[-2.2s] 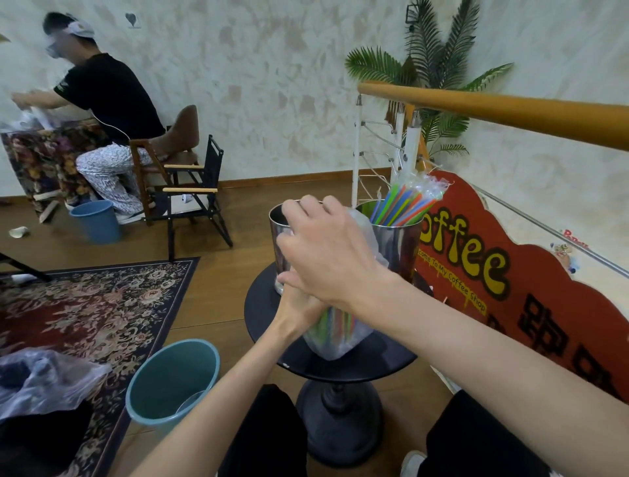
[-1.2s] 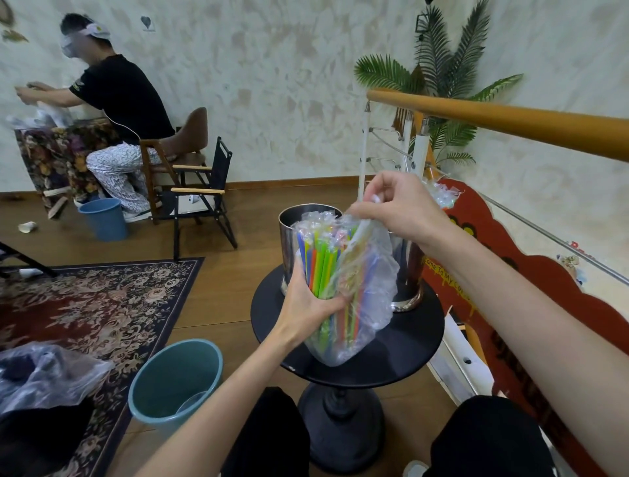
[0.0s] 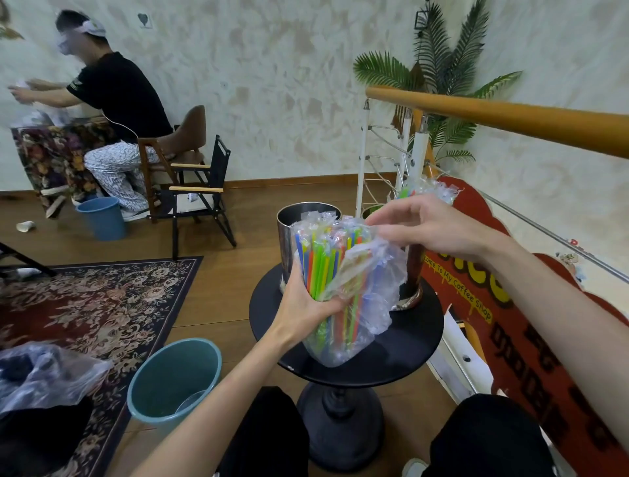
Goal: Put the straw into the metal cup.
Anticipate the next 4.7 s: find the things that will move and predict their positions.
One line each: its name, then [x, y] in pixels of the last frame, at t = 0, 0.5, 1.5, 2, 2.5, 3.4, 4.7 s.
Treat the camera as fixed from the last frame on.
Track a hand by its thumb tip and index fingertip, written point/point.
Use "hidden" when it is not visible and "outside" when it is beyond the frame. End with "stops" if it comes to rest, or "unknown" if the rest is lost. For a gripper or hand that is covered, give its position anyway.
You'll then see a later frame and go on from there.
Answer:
right hand: [376, 227]/[365, 226] [382, 239]/[367, 244] [381, 295]/[392, 273] [386, 253]/[400, 243] [390, 261]/[399, 259] [375, 260]/[382, 263] [373, 256]/[390, 268]

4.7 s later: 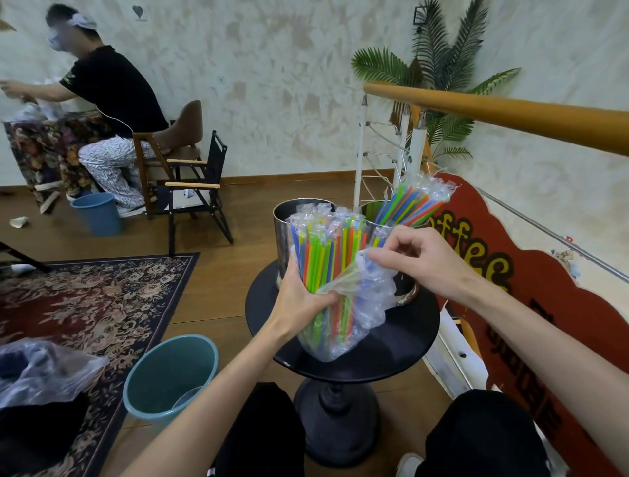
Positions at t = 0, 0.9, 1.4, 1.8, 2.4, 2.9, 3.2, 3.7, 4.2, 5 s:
bundle of colorful wrapped straws: [332, 273] [332, 276] [340, 280] [337, 280] [354, 272] [374, 279] [378, 275] [370, 271] [377, 266] [389, 251]
clear plastic bag: [354, 308] [343, 319] [337, 320] [334, 323] [351, 321] [371, 327] [377, 319] [367, 313] [377, 306] [388, 294]
shiny metal cup: [285, 236] [285, 236] [285, 236] [285, 236] [285, 236] [285, 236] [285, 236] [285, 236] [304, 241] [303, 273]
left hand: [343, 292]/[317, 246] [346, 297]/[319, 249] [345, 304]/[331, 278] [325, 310]/[335, 282] [328, 282]/[322, 269] [343, 292]/[341, 296] [340, 283]/[348, 260] [307, 263]/[261, 232] [318, 264]/[283, 224] [314, 242]/[300, 238]
right hand: [369, 251]/[386, 264] [371, 292]/[368, 262] [337, 325]/[344, 269] [332, 311]/[341, 268] [332, 310]/[353, 258] [349, 309]/[366, 265] [356, 294]/[373, 254] [352, 296]/[370, 261] [363, 287]/[384, 254] [369, 270]/[405, 227]

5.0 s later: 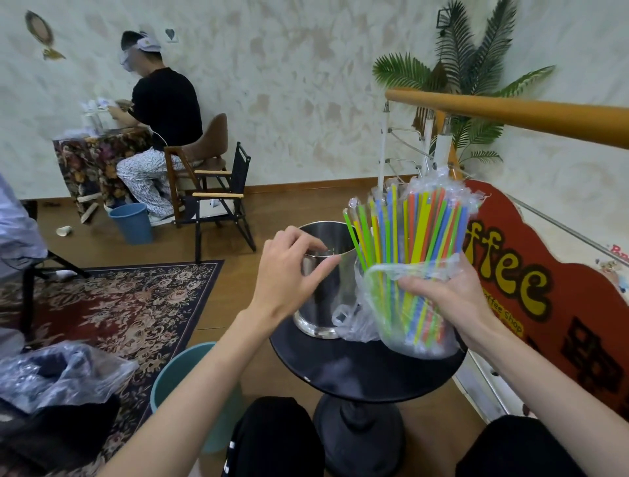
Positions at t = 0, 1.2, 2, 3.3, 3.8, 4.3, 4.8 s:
bundle of colorful wrapped straws: [413, 264] [383, 227] [365, 229] [342, 237] [338, 231] stops
clear plastic bag: [413, 310] [409, 233] [405, 215] [370, 228] [399, 190] [438, 186] [462, 288]
left hand: [335, 255]/[320, 251] [337, 247]/[327, 169] [325, 249]/[333, 218] [334, 261]/[333, 219] [338, 257]/[333, 232] [330, 263]/[301, 210] [346, 321]/[335, 310]
right hand: [392, 285]/[430, 239] [374, 243]/[385, 226] [364, 218]/[344, 181] [329, 222]/[320, 192] [359, 169]/[348, 140] [410, 164]/[402, 108] [459, 249]/[466, 223]

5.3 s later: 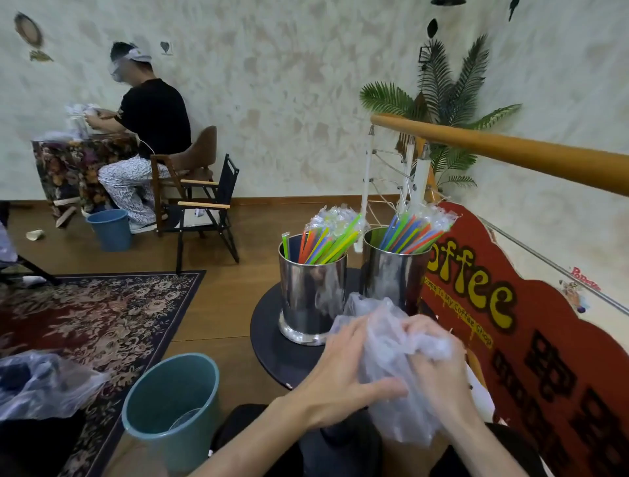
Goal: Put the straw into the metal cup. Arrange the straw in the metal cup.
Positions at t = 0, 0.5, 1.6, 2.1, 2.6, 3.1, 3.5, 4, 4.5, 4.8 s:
clear plastic bag: [398, 369] [344, 341] [332, 329] [343, 335] [367, 344] [366, 359] [373, 363] [375, 357] [361, 360] [372, 350]
clear plastic bag: [356, 313] [356, 313] [380, 342] [386, 324] [388, 337] [386, 348] [400, 350] [405, 362] [369, 373] [378, 360]
left hand: [405, 384]/[394, 313] [338, 306]/[335, 306] [324, 337]/[339, 316] [355, 340]/[338, 339] [367, 338]/[378, 323] [360, 335]/[371, 335] [377, 344]/[360, 321] [391, 361]/[360, 335] [371, 361]/[343, 323] [378, 375]/[372, 314]

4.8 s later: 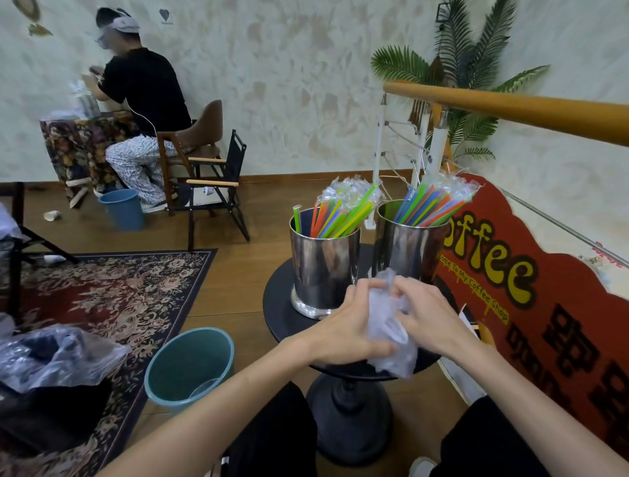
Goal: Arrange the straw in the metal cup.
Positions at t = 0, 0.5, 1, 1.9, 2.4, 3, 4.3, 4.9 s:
bundle of colorful wrapped straws: [338, 215] [338, 215] [338, 215] [338, 215] [338, 215] [338, 215] [310, 221] [308, 222]
clear plastic bag: [387, 325] [369, 323] [390, 324] [396, 319] [392, 310] [378, 304] [342, 263] [337, 254]
clear plastic bag: [393, 334] [379, 328] [395, 332] [400, 325] [396, 313] [385, 307] [342, 268] [337, 259]
shiny metal cup: [325, 266] [325, 266] [325, 266] [325, 266] [325, 266] [325, 266] [299, 270] [299, 270]
left hand: [393, 348]/[387, 288] [345, 306]/[353, 309] [386, 341]/[390, 292] [395, 343]/[393, 277] [371, 324]/[367, 305] [357, 320]/[339, 278] [316, 290]/[276, 243] [314, 290]/[276, 244]
right hand: [398, 314]/[398, 306] [381, 359]/[376, 282] [395, 315]/[390, 314] [399, 310]/[395, 302] [372, 326]/[380, 298] [408, 315]/[415, 308] [356, 263]/[356, 245] [348, 266]/[343, 256]

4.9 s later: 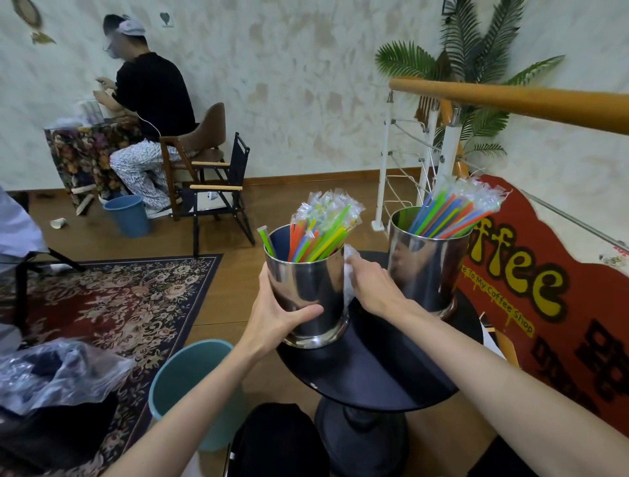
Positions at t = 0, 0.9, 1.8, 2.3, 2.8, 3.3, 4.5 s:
bundle of colorful wrapped straws: [316, 236] [333, 243] [350, 249] [385, 246] [393, 251] [381, 251] [373, 250]
clear plastic bag: [349, 270] [368, 250] [342, 252] [327, 253] [327, 253] hidden hidden
clear plastic bag: [349, 276] [368, 250] [342, 252] [327, 253] [327, 253] hidden hidden
shiny metal cup: [308, 289] [321, 299] [339, 311] [369, 311] [377, 326] stops
left hand: [324, 310]/[282, 258] [334, 320]/[293, 262] [350, 330]/[311, 267] [379, 334]/[325, 261] [346, 263]/[346, 245] [359, 224]/[363, 236] [366, 264]/[341, 265]
right hand: [360, 279]/[354, 268] [365, 272]/[357, 256] [392, 304]/[382, 298] [406, 306]/[398, 277] [407, 304]/[420, 314] [377, 245]/[387, 226] [398, 263]/[387, 259]

